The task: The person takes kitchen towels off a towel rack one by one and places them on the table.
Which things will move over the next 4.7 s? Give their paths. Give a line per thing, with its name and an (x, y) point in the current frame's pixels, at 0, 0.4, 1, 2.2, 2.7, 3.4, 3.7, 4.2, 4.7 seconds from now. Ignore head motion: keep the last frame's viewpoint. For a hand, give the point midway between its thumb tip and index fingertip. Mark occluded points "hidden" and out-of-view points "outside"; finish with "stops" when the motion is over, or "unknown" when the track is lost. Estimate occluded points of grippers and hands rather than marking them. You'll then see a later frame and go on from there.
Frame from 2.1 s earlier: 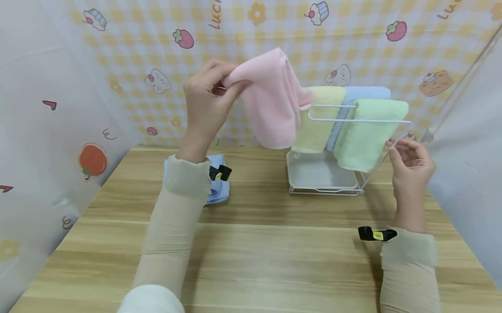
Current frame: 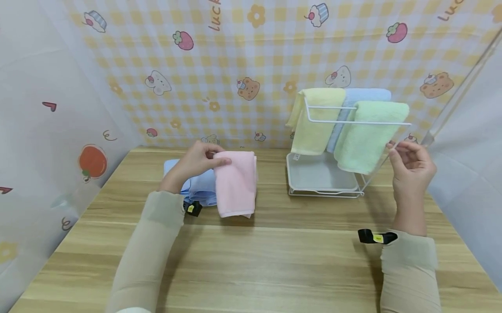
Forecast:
pink towel: (235, 183) (238, 180) (242, 182) (236, 168) stops
left hand: (227, 159) (227, 156) (230, 157) (239, 140) (268, 119) (316, 96) (350, 96) (368, 98) (369, 108)

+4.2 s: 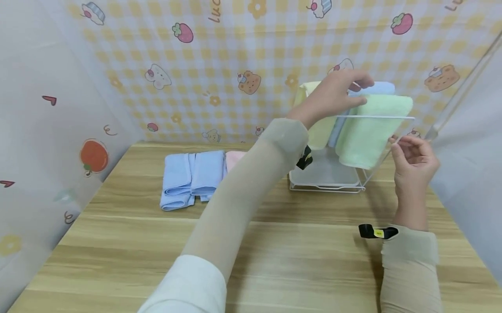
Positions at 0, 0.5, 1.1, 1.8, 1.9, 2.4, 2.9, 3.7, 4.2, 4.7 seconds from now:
light green towel: (372, 130) (372, 131) (368, 132) (358, 130) (358, 130) (360, 127) (367, 124) (361, 118) (355, 106) (348, 94)
left hand: (371, 91) (372, 102) (367, 102) (352, 104) (352, 103) (356, 98) (364, 93) (354, 90) (345, 81) (331, 71)

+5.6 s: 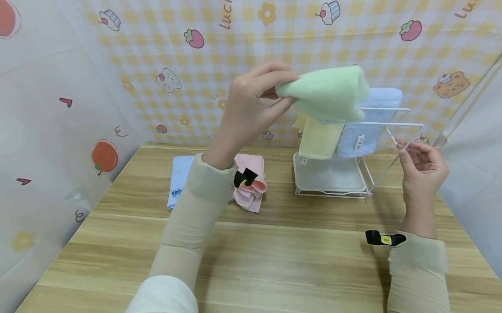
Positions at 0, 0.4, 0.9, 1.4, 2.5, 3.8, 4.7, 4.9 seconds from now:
light green towel: (331, 94) (314, 111) (271, 146) (226, 166) (176, 217) (175, 223) stops
left hand: (297, 86) (276, 91) (248, 117) (201, 139) (153, 192) (167, 193) (173, 166) (183, 159)

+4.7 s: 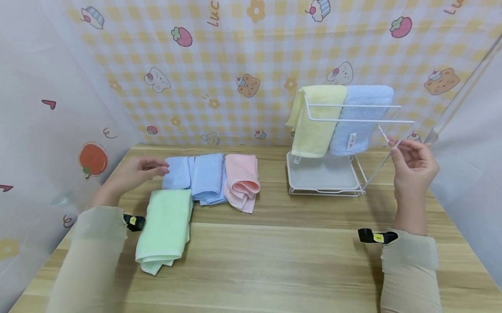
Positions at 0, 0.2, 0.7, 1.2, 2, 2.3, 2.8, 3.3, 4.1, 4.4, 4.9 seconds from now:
left hand: (163, 168) (173, 161) (202, 140) (229, 111) (287, 99) (298, 92) (308, 92) (310, 91) stops

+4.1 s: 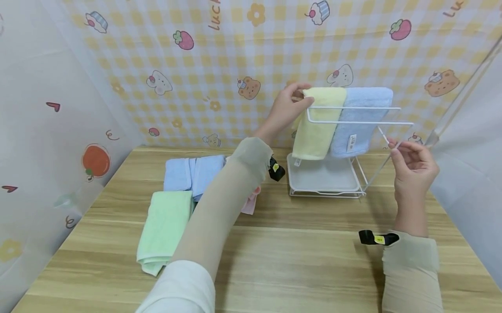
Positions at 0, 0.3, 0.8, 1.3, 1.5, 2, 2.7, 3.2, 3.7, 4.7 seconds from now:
pale yellow towel: (318, 123) (319, 125) (317, 122) (317, 118) (318, 113) (323, 98) (316, 81) (305, 70) (295, 66) (245, 95)
left hand: (311, 90) (311, 91) (311, 91) (312, 84) (312, 78) (310, 61) (292, 52) (271, 45) (259, 45) (220, 53)

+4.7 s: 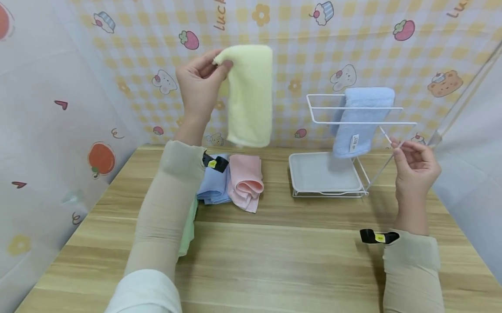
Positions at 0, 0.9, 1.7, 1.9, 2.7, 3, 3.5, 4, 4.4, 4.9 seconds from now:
pale yellow towel: (249, 95) (222, 163) (213, 203) (212, 214) (211, 216) (210, 213) (213, 214) (214, 219) stops
left hand: (226, 54) (201, 127) (192, 167) (190, 177) (189, 182) (188, 178) (190, 180) (195, 187) (193, 185) (181, 177)

